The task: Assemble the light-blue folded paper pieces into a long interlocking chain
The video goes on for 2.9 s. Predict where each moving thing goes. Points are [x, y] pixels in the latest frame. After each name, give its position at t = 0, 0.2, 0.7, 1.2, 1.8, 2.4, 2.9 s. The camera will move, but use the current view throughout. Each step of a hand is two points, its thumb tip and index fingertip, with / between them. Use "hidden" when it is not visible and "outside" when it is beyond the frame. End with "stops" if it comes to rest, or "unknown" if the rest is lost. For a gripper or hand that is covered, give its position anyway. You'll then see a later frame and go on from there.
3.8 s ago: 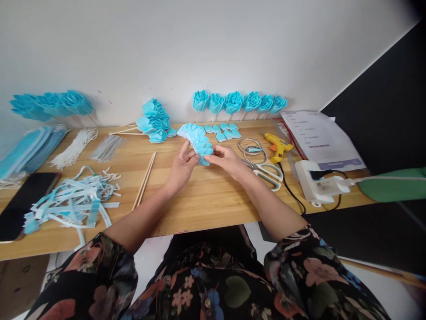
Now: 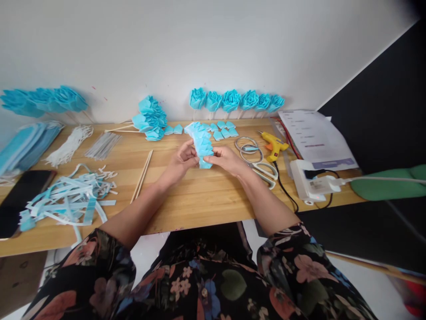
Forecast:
right hand: [203, 159]/[205, 160] [207, 151]/[208, 159] [205, 156]/[208, 160] [203, 157]/[204, 158] [202, 159]/[206, 161] [205, 156]/[207, 159] [205, 156]/[211, 162]

